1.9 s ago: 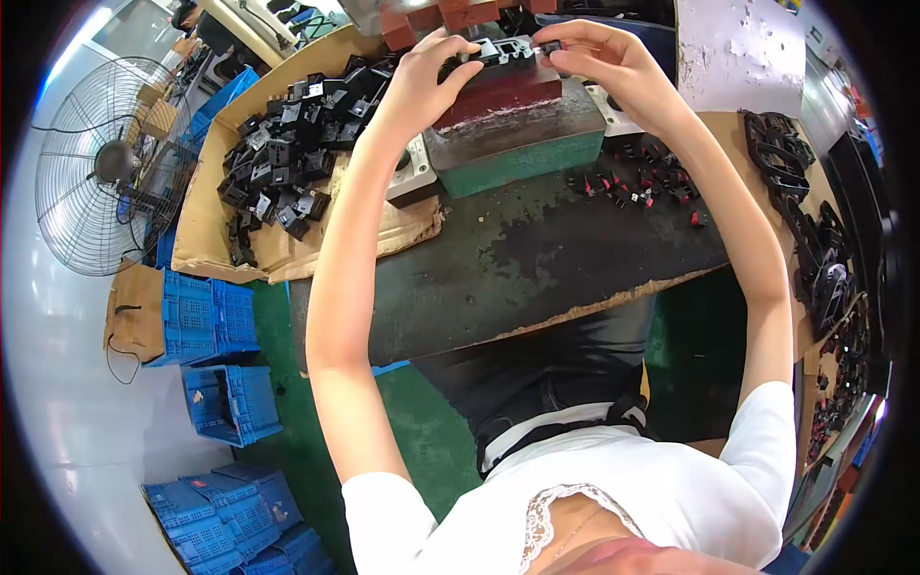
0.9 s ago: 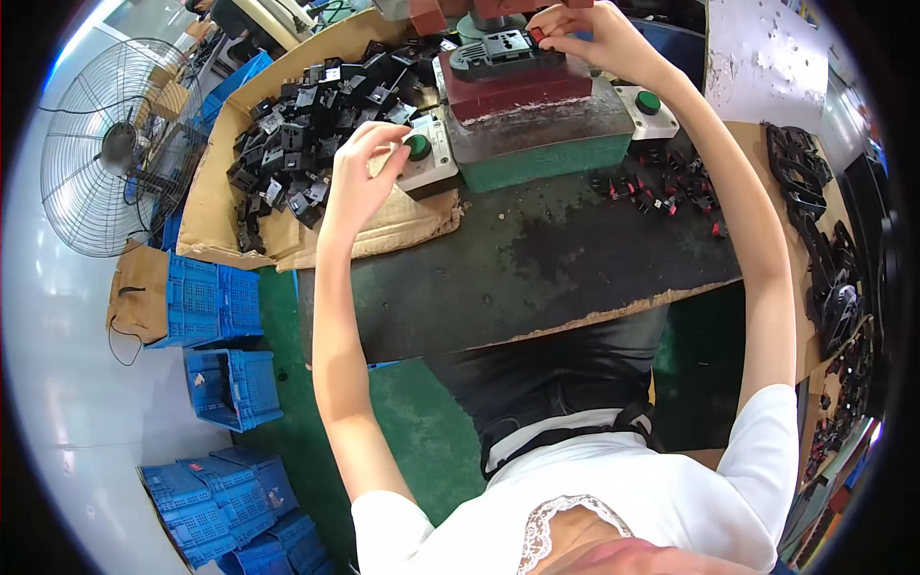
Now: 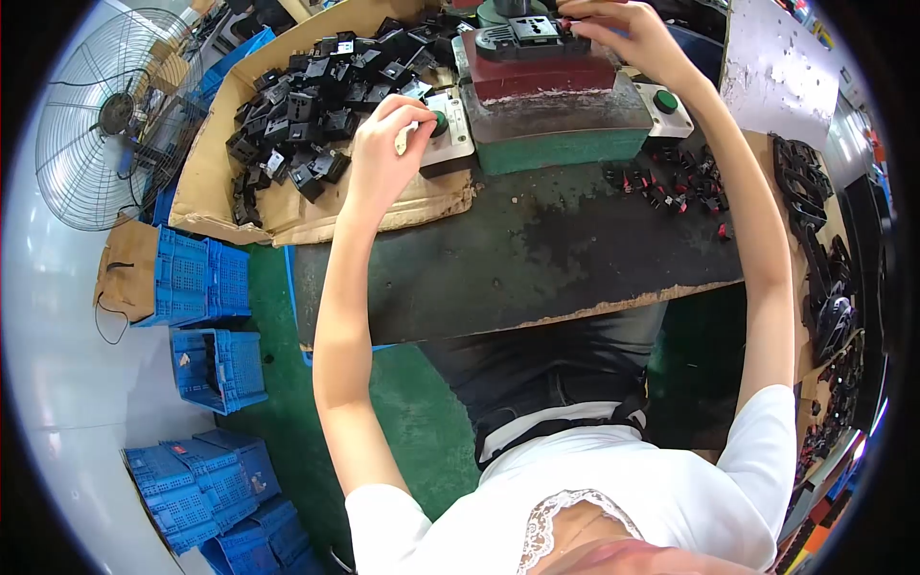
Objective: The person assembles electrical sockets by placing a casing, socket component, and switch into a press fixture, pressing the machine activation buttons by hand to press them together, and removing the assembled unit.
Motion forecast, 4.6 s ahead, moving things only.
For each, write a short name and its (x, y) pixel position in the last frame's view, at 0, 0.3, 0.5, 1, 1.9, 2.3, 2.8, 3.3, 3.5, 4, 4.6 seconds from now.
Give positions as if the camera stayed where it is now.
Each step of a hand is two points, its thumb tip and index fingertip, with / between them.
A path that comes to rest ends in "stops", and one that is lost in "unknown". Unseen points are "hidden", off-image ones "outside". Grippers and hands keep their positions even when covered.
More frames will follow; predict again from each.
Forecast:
black oval casing: (529, 43) (529, 43) (529, 43) (528, 50) (526, 71) (431, 136) (387, 187) (340, 222) (299, 281) (232, 326) hidden
black square socket module: (533, 29) (533, 29) (533, 29) (532, 40) (527, 74) (428, 132) (396, 177) (343, 216) (294, 286) (229, 328) hidden
small red rocker switch: (565, 26) (565, 27) (565, 27) (568, 38) (577, 69) (497, 92) (445, 139) (381, 173) (304, 239) (221, 301) hidden
black oval casing: hidden hidden hidden hidden (784, 159) (789, 170) (803, 116) (564, 64) (530, 47) (500, 47) (528, 36)
left hand: (432, 124)/(430, 120) (436, 123)/(437, 115) (437, 120)/(438, 117) (434, 115)/(432, 111) (503, 109)/(465, 37) (436, 197)/(358, 127) (405, 237)/(325, 178) (366, 270)/(269, 235) (335, 311)/(250, 309) (246, 344)/(221, 352) (263, 248)/(236, 232)
right hand: (577, 29)/(571, 23) (670, 95)/(669, 86) (680, 106)/(678, 93) (656, 88)/(663, 85) (773, 158)/(782, 149) (785, 199)/(789, 170) (806, 144)/(810, 111) (645, 131)/(598, 92) (558, 110)/(553, 67) (538, 59)/(532, 46) (545, 56)/(523, 9)

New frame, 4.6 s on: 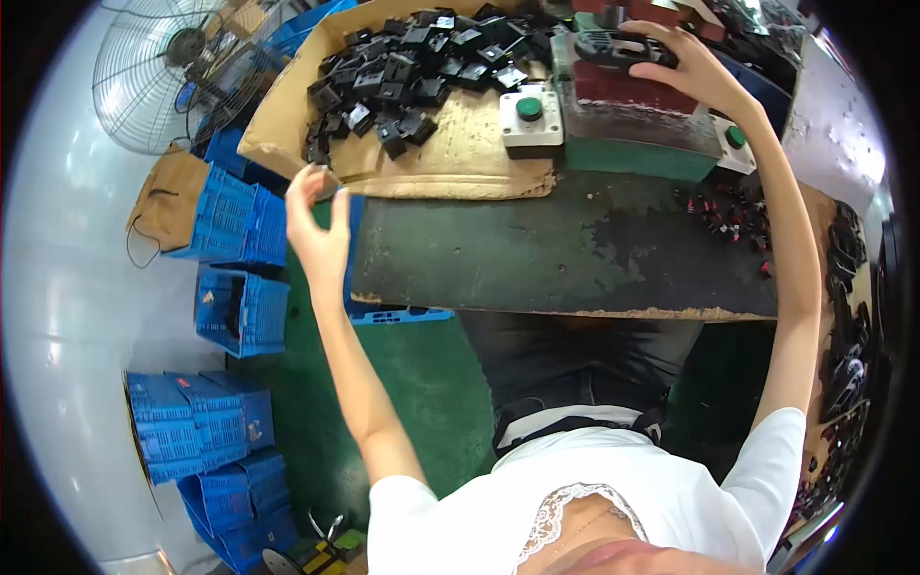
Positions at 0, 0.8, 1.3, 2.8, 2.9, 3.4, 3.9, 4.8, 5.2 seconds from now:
black square socket module: (325, 184) (381, 84) (553, 45) (633, 57) stops
left hand: (341, 188)/(316, 168) (353, 65)/(378, 58) (570, 70)/(556, 23) (531, 126)/(543, 106) (527, 125)/(539, 105) (528, 128)/(540, 98) (528, 131)/(540, 99) (542, 133)/(529, 127) (592, 73)/(586, 32)
right hand: (640, 72)/(626, 25) (675, 76)/(669, 24) (701, 208)/(702, 189) (666, 63)/(669, 51) (668, 64)/(666, 47) (660, 79)/(647, 42) (695, 73)/(690, 42) (737, 139)/(749, 137) (734, 139)/(741, 115)

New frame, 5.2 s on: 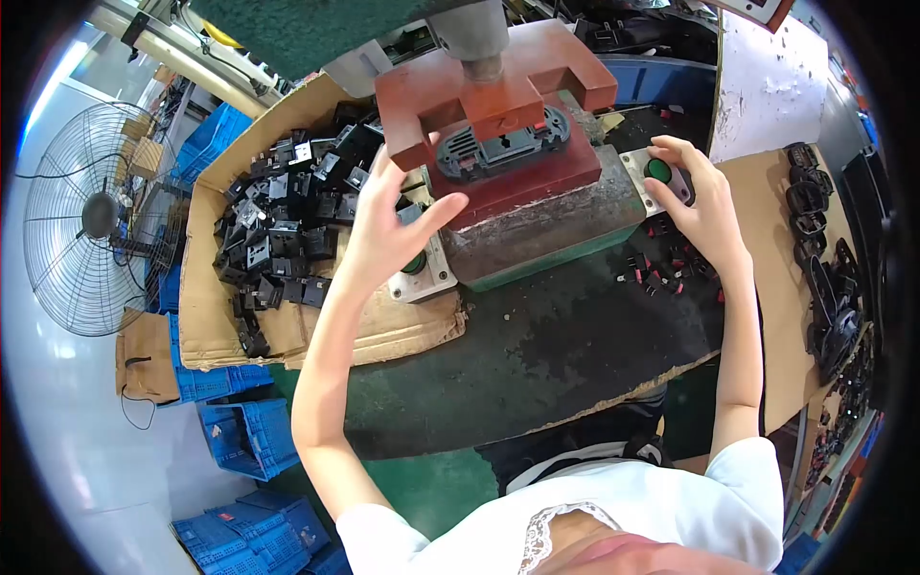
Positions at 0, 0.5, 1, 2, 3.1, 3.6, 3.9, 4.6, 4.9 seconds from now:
black oval casing: (502, 147) (504, 154) (455, 258) (319, 404) (304, 423) hidden hidden hidden hidden
black square socket module: (505, 145) (506, 153) (453, 260) (329, 395) (304, 418) hidden hidden hidden hidden
small red rocker switch: (542, 128) (550, 135) (503, 243) (334, 373) (293, 393) hidden hidden hidden hidden
black oval casing: hidden hidden hidden (822, 198) (781, 114) (596, 181) (510, 144) stops
black square socket module: hidden hidden hidden hidden hidden hidden hidden (347, 203) (359, 181)
left hand: (459, 197)/(436, 139) (478, 192)/(454, 133) (424, 288)/(398, 253) (341, 421)/(281, 404) (327, 428)/(286, 430) (306, 421)/(296, 427) (275, 433)/(268, 430) (358, 204)/(343, 177) (376, 192)/(356, 167)
right hand: (656, 182)/(660, 144) (658, 184)/(661, 147) (790, 223)/(820, 200) (842, 201)/(838, 188) (784, 133)/(782, 108) (644, 118)/(608, 92) (543, 109)/(536, 104) (599, 92)/(582, 72) (724, 115)/(711, 110)

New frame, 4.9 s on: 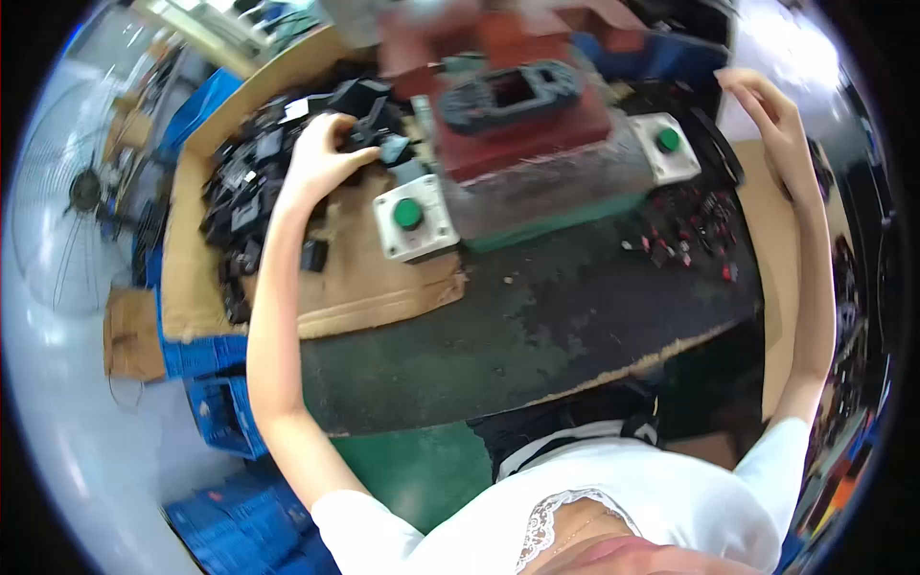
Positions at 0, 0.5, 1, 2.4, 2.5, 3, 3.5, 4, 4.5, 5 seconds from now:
black square socket module: (355, 137) (366, 135) (307, 135) (513, 83) stops
small red rocker switch: hidden hidden (697, 199) (571, 44) (564, 45) (560, 50) (555, 65) (549, 82) stops
left hand: (372, 149)/(352, 124) (368, 154)/(367, 111) (279, 130)/(312, 106) (517, 102)/(504, 59) (518, 111)/(509, 67) (511, 112)/(514, 74) (465, 122)/(471, 77) (408, 233)/(406, 211) stops
right hand: (737, 91)/(724, 87) (735, 200)/(732, 192) (700, 212)/(705, 191) (619, 78)/(626, 57) (583, 55)/(573, 29) (579, 51)/(571, 49) (569, 60)/(560, 58) (564, 78)/(544, 21) (565, 86)/(567, 72) (675, 151)/(681, 139)

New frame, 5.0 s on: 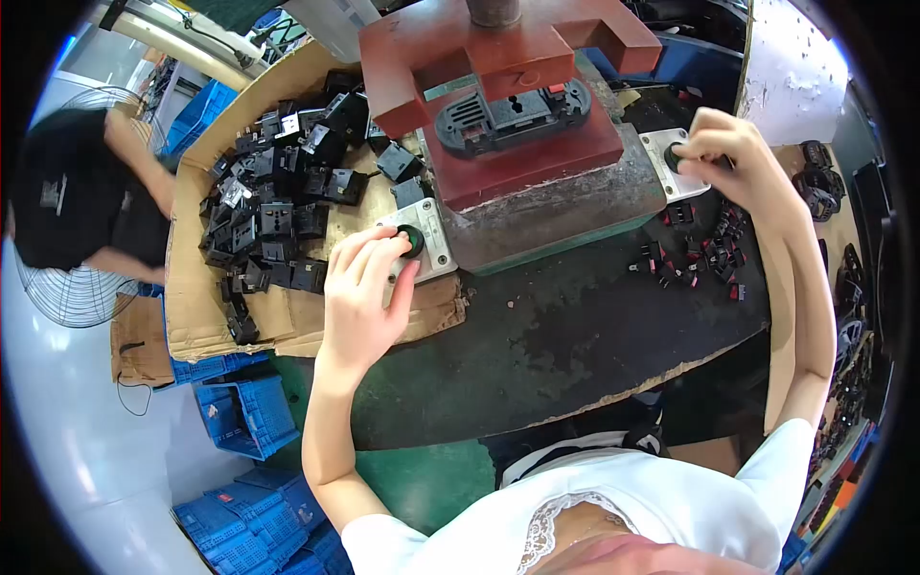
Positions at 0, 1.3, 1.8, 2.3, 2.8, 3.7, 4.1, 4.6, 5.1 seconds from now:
black oval casing: (512, 119) (492, 113) (372, 292) (274, 385) hidden hidden hidden hidden hidden
black square socket module: (516, 109) hidden (370, 298) (269, 381) hidden hidden hidden hidden hidden
small red rocker switch: (556, 91) hidden (422, 265) (283, 345) hidden hidden hidden hidden hidden
black oval casing: hidden hidden hidden hidden (807, 151) (588, 174) (615, 87) (601, 92) (502, 120)
black square socket module: hidden hidden hidden hidden hidden (328, 200) (328, 200) (347, 189) (302, 183)
left hand: (406, 265)/(403, 245) (506, 149)/(463, 91) (356, 327)/(313, 300) (301, 395)/(247, 390) (319, 392)/(294, 391) (242, 406)/(236, 390) (287, 328)/(286, 316) (341, 209)/(350, 168) (270, 178)/(295, 158)
right hand: (687, 170)/(693, 157) (687, 171)/(674, 118) (807, 164)/(808, 140) (798, 173)/(795, 151) (805, 168)/(809, 170) (637, 149)/(583, 135) (643, 35)/(601, 49) (604, 41)/(588, 42) (483, 101)/(486, 76)

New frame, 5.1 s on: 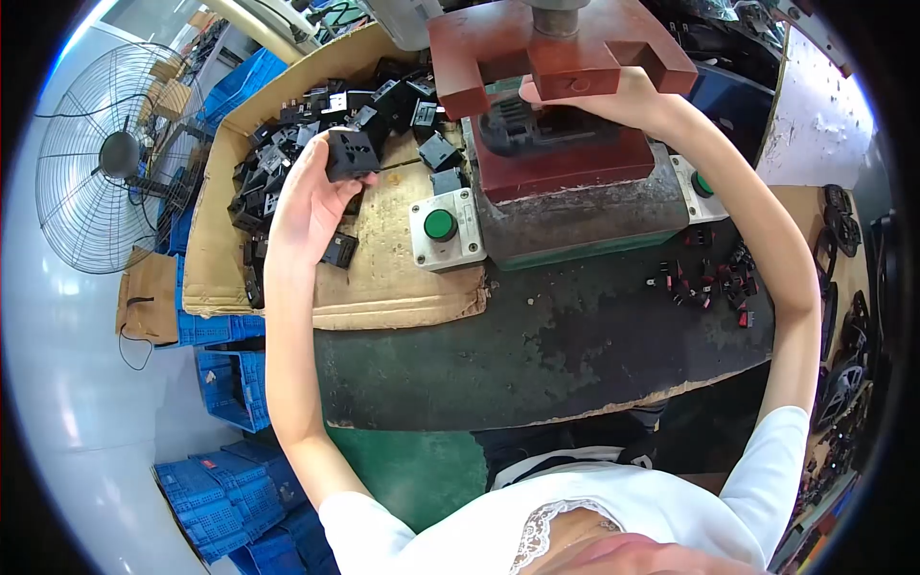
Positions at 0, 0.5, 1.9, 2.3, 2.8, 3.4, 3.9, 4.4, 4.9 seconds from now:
black square socket module: (351, 154) (364, 159) (463, 195) (466, 163) (539, 114) (565, 113) (565, 108) (566, 108) (573, 113)
small red rocker switch: hidden hidden hidden (726, 245) (713, 168) hidden hidden (599, 102) (603, 103)
left hand: (318, 145)/(344, 132) (394, 169)/(369, 124) (428, 248)/(420, 151) (433, 201)/(410, 116) (522, 130)/(498, 73) (558, 143)/(551, 90) (553, 136)/(539, 83) (565, 136)/(548, 92) (546, 134)/(539, 101)
right hand: (531, 104)/(535, 82) (693, 113)/(682, 94) (716, 257)/(712, 236) (734, 259)/(737, 234) (731, 181)/(713, 160) (606, 88)/(611, 85) (572, 85)/(550, 29) (601, 95)/(578, 60) (613, 111)/(600, 89)

